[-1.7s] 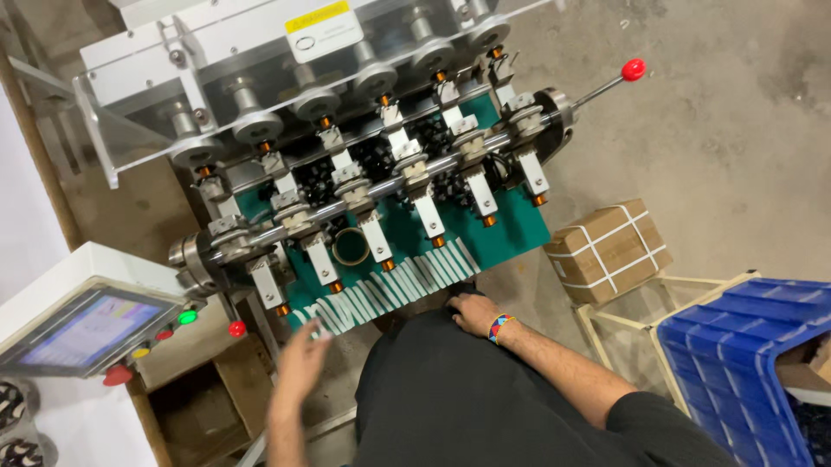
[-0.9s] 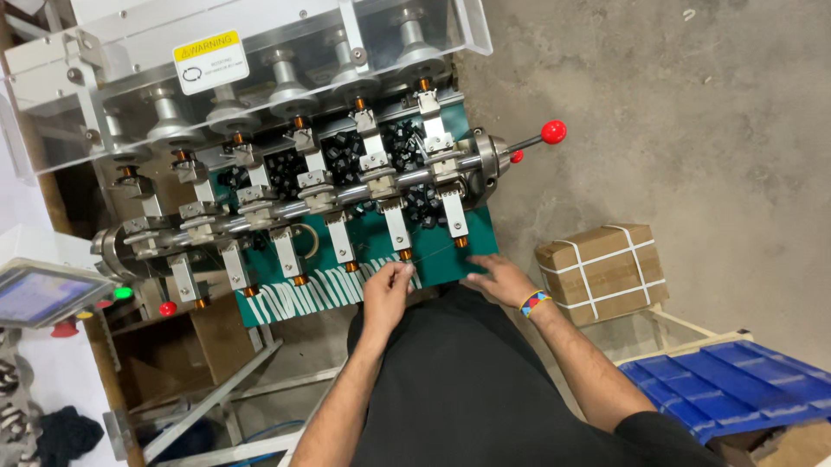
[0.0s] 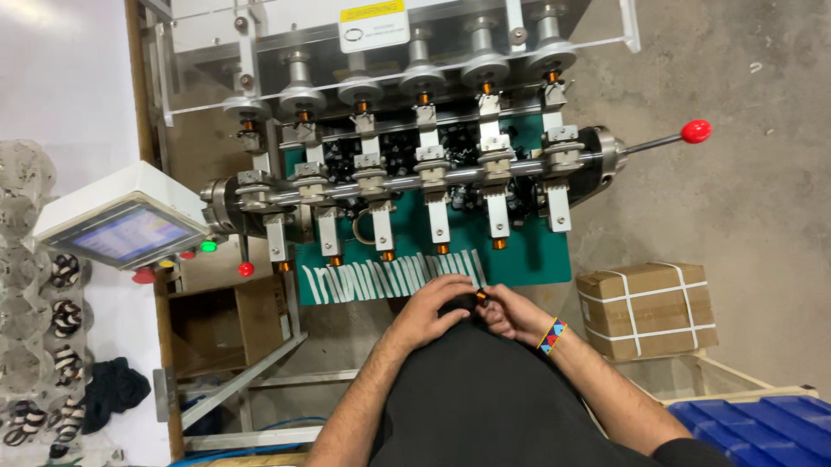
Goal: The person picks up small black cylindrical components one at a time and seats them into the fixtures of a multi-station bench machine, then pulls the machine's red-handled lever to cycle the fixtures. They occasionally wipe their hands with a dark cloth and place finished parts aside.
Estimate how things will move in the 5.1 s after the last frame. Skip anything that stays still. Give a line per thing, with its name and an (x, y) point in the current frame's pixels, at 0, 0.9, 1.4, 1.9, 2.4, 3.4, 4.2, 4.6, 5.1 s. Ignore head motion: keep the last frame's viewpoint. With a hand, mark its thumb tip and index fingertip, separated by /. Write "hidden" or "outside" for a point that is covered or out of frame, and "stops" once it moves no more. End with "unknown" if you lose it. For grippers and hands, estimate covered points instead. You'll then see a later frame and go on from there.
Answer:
black bobbin with copper winding: (480, 298) (401, 294) (428, 277) (432, 289) (418, 299) (367, 299) (397, 307) (443, 302) (525, 261)
white tape strip: (479, 269) (479, 269) (479, 269) (479, 269) (480, 269) (395, 309) (411, 306) (446, 300) hidden
left hand: (466, 315)/(473, 289) (400, 310)/(404, 289) (428, 287)/(421, 268) (436, 301)/(426, 281) (419, 308)/(412, 287) (368, 313)/(368, 290) (387, 323)/(391, 286) (443, 310)/(447, 290) (518, 235)/(500, 219)
right hand: (491, 282)/(491, 307) (407, 307)/(412, 313) (476, 273)/(480, 257) (478, 259)/(478, 255) (472, 253)/(470, 244) (388, 332)/(391, 332) (414, 304)/(411, 291) (450, 303)/(449, 291) (527, 258)/(525, 252)

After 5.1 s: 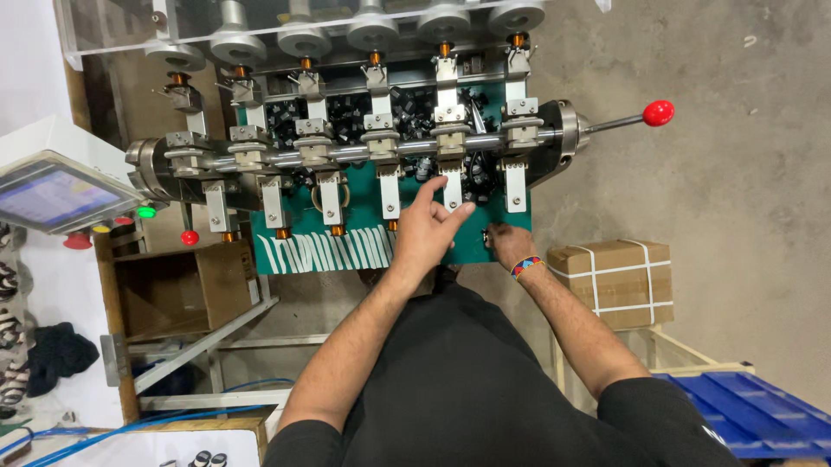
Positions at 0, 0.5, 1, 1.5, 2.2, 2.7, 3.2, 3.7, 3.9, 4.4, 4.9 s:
black bobbin with copper winding: (487, 239) (484, 231) (481, 223) stops
black bobbin with copper winding: (454, 224) (454, 224) (390, 290) (329, 279) (369, 256) (380, 269) (357, 278) (330, 285) (319, 294) (327, 282) (371, 269)
white tape strip: (431, 245) (431, 245) (431, 245) (431, 245) (431, 245) (406, 278) (383, 290) (349, 282) (340, 291) hidden hidden
left hand: (469, 217)/(453, 198) (431, 237)/(434, 239) (380, 299)/(388, 275) (330, 286)/(343, 265) (371, 267)/(368, 247) (383, 279)/(375, 256) (353, 290)/(355, 268) (321, 287)/(336, 275) (310, 296)/(331, 287) (329, 298)/(325, 247) (373, 288)/(361, 242)
right hand: (488, 237)/(487, 230) (474, 238)/(469, 224) (410, 267)/(411, 295) (345, 293)/(346, 293) (423, 249)/(429, 232) (408, 271)/(408, 266) (369, 291)/(373, 268) (342, 296)/(342, 292) (326, 290)/(325, 281) (341, 284)/(343, 265) (384, 274)/(385, 260)

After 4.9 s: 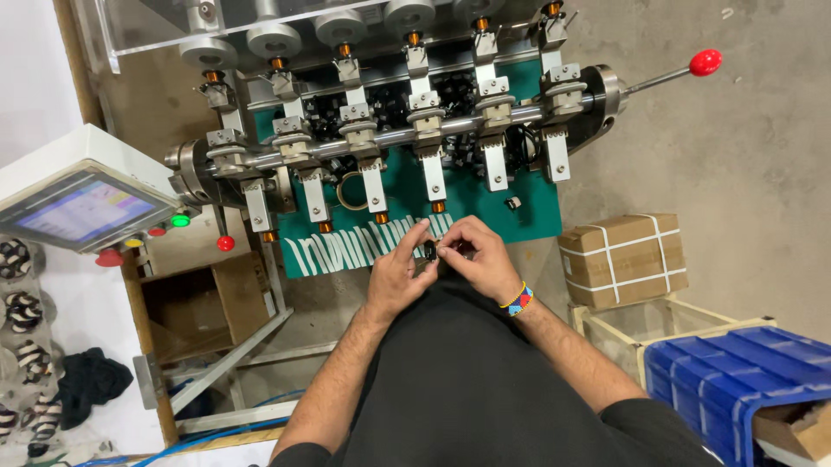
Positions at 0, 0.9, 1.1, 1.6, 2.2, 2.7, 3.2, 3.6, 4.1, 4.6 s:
black bobbin with copper winding: (430, 249) (465, 249) (480, 251) (524, 204) stops
black bobbin with copper winding: (439, 206) (439, 206) (439, 206) (439, 206) (431, 265) (384, 248) (422, 253) (445, 223) (415, 240) (414, 248)
white tape strip: (451, 222) (451, 222) (451, 222) (451, 222) (451, 222) (451, 222) (451, 222) (454, 225) (459, 228) (420, 274)
left hand: (432, 268)/(421, 221) (475, 253)/(470, 247) (480, 248)/(469, 250) (431, 202)/(430, 200) (411, 286)/(414, 252) (390, 263)/(385, 237) (421, 268)/(425, 243) (444, 235)/(438, 213) (419, 252)/(408, 233) (412, 268)/(412, 236)
right hand: (443, 252)/(444, 238) (491, 262)/(479, 239) (497, 251)/(493, 240) (520, 213)/(528, 198) (436, 251)/(438, 277) (414, 290)/(411, 294) (435, 269)/(435, 275) (452, 261)/(453, 264) (448, 215)/(448, 204) (419, 254)/(418, 240)

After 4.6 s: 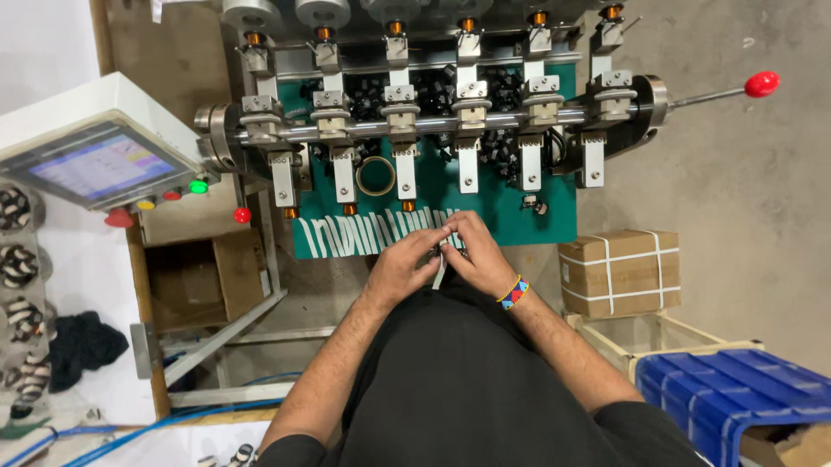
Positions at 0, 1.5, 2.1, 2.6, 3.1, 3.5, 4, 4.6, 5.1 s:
black bobbin with copper winding: (445, 241) (476, 249) (488, 255) (506, 195) (502, 204) stops
black bobbin with copper winding: (408, 205) (408, 205) (408, 205) (408, 205) (407, 248) (409, 259) (446, 235) (437, 227) (411, 238)
white tape strip: (440, 269) (478, 250) hidden hidden hidden hidden hidden hidden hidden
left hand: (438, 262)/(443, 229) (483, 265)/(488, 230) (486, 244)/(479, 255) (393, 210)/(390, 206) (386, 258)/(389, 236) (399, 272)/(411, 248) (443, 245)/(449, 228) (439, 239)/(429, 220) (415, 250)/(406, 229)
right hand: (446, 248)/(446, 234) (493, 244)/(495, 242) (501, 259)/(498, 247) (483, 221)/(490, 209) (416, 239)/(411, 263) (425, 245)/(423, 280) (468, 252)/(464, 260) (462, 244)/(459, 230) (457, 210)/(457, 202)

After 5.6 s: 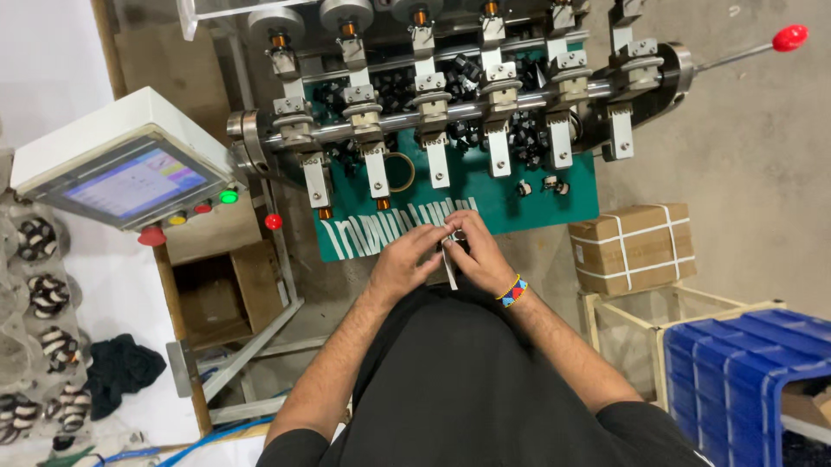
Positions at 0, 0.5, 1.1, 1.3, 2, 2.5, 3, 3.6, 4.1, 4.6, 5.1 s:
black bobbin with copper winding: (448, 239) (434, 243) (485, 236) (506, 235) (515, 234) (536, 184) stops
black bobbin with copper winding: (383, 204) (383, 204) (383, 204) (383, 204) (383, 204) (383, 204) (399, 236) (433, 222) (469, 188) (507, 205) (461, 210)
white tape strip: (449, 269) (441, 256) (486, 238) (509, 235) (517, 234) hidden hidden hidden hidden hidden hidden
left hand: (440, 256)/(446, 226) (429, 254)/(433, 236) (489, 250)/(495, 227) (517, 249)/(524, 214) (508, 227)/(490, 226) (365, 203)/(361, 203) (386, 247)/(386, 228) (428, 234)/(432, 214) (465, 204)/(456, 186) (497, 225)/(489, 206) (458, 224)/(447, 208)
right hand: (448, 245)/(448, 232) (457, 269)/(456, 269) (499, 230)/(488, 224) (518, 229)/(514, 226) (530, 236)/(530, 226) (507, 204)/(511, 195) (406, 225)/(404, 248) (456, 241)/(452, 247) (512, 241)/(507, 248) (517, 212)/(516, 217) (487, 215)/(484, 203)

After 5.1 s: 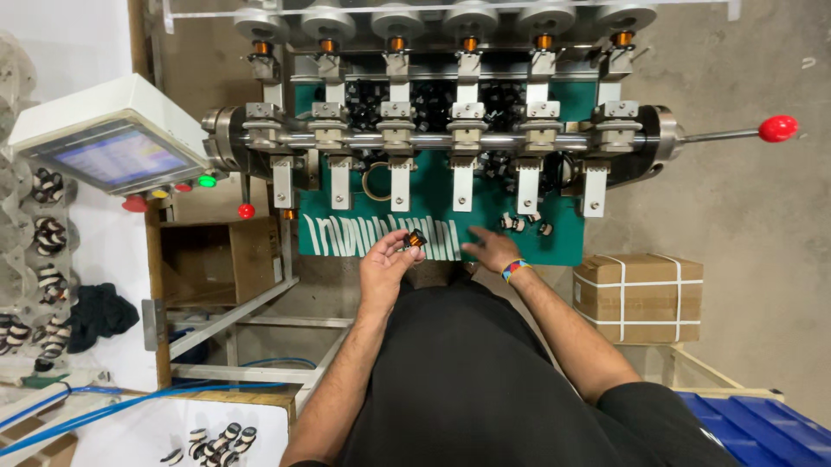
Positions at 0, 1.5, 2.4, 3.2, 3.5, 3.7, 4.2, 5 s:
black bobbin with copper winding: (414, 240) (390, 264) (455, 269) (479, 251) (489, 216) (492, 225) stops
black bobbin with copper winding: (288, 214) (288, 214) (288, 214) (288, 214) (288, 214) (288, 214) (291, 270) (411, 236)
white tape strip: (454, 240) (394, 262) (455, 267) hidden hidden hidden hidden hidden
left hand: (415, 251)/(410, 232) (377, 262)/(391, 250) (454, 283)/(453, 249) (366, 223)/(353, 228) (279, 199)/(273, 192) (275, 213)/(278, 213) (291, 272)/(289, 248) (402, 241)/(412, 220)
right hand: (456, 245)/(459, 231) (403, 269)/(401, 264) (461, 262)/(463, 257) (470, 256)/(477, 246) (464, 228)/(473, 213) (378, 242)/(383, 228) (316, 257)/(320, 280) (429, 264)/(418, 276)

